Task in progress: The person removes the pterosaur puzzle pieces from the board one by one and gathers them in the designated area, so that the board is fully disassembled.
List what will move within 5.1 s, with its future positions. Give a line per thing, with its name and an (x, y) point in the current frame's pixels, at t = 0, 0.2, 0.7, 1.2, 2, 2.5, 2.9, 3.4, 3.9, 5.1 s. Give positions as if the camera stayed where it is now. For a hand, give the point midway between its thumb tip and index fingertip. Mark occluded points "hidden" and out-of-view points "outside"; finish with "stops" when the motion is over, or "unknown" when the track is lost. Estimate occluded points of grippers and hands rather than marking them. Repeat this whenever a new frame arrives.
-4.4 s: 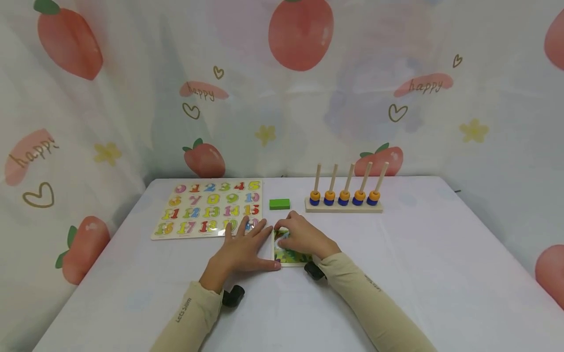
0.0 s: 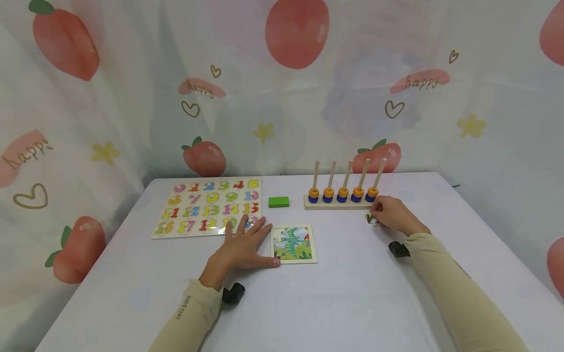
white and teal edge puzzle piece: (291, 232) (291, 232) (291, 232) (291, 232) (290, 231) (290, 231) (291, 230) (289, 222) (301, 217) (378, 209)
right hand: (381, 214) (381, 216) (346, 210) (308, 223) (297, 234) (296, 235) (298, 234) (298, 224) (317, 214) (392, 204)

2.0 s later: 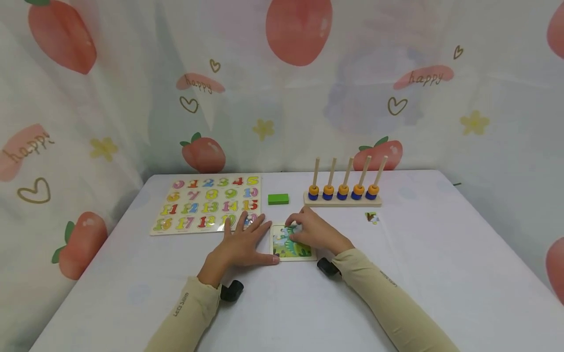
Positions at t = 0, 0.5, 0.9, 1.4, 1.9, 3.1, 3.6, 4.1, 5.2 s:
white and teal edge puzzle piece: (290, 230) (290, 229) (291, 228) (289, 220) (301, 215) (379, 208) (389, 216) stops
right hand: (297, 232) (296, 233) (297, 233) (298, 222) (318, 212) (394, 204) (405, 213) (406, 215) (399, 213)

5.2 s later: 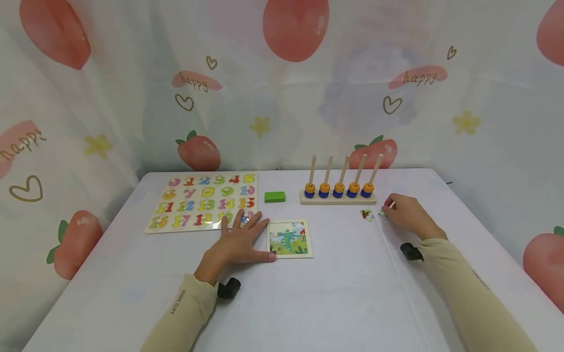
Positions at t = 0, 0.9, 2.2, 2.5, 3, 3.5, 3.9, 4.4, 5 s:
right hand: (393, 210) (336, 211) (302, 227) (301, 228) (303, 228) (305, 230) (306, 231) (305, 228) (305, 223)

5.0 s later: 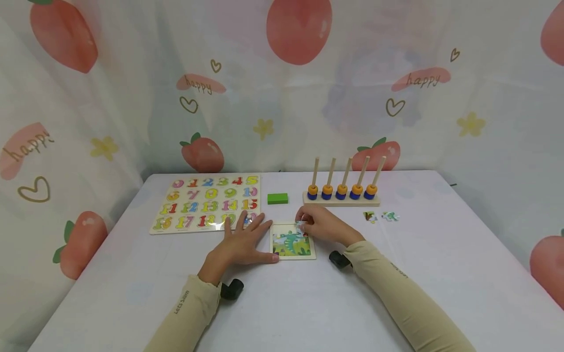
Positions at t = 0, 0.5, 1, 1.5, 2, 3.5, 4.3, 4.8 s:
pale blue corner puzzle piece with red spot: (301, 224) (312, 222) (337, 217) (369, 214) (401, 213) (407, 216) stops
right hand: (308, 225) (319, 219) (347, 215) (379, 209) (409, 207) (419, 206) (363, 205) (326, 213)

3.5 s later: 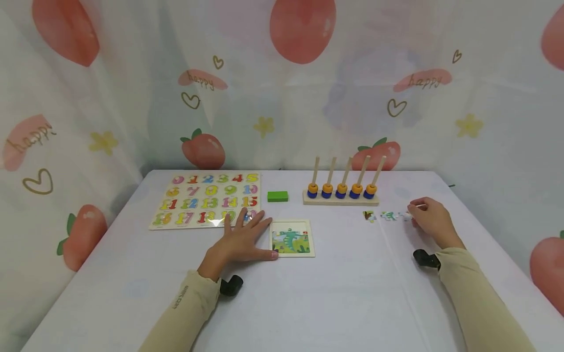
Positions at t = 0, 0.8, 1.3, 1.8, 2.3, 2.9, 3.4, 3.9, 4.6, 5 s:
pale blue edge puzzle piece with green spot: (279, 237) (279, 237) (279, 237) (279, 237) (279, 237) (279, 234) (279, 234) (286, 232) (316, 224) (343, 219)
right hand: (418, 205) (363, 204) (326, 211) (300, 224) (290, 236) (290, 236) (292, 231) (298, 230) (330, 221) (354, 217)

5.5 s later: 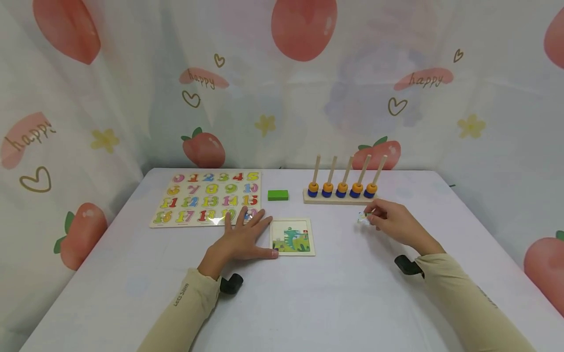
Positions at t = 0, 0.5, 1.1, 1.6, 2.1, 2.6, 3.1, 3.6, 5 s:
pale blue edge puzzle piece with green spot: (363, 220) (374, 225) (378, 228) stops
right hand: (375, 216) (387, 221) (390, 227) (388, 228) (379, 220) (356, 219) (334, 222) (315, 226) (299, 233)

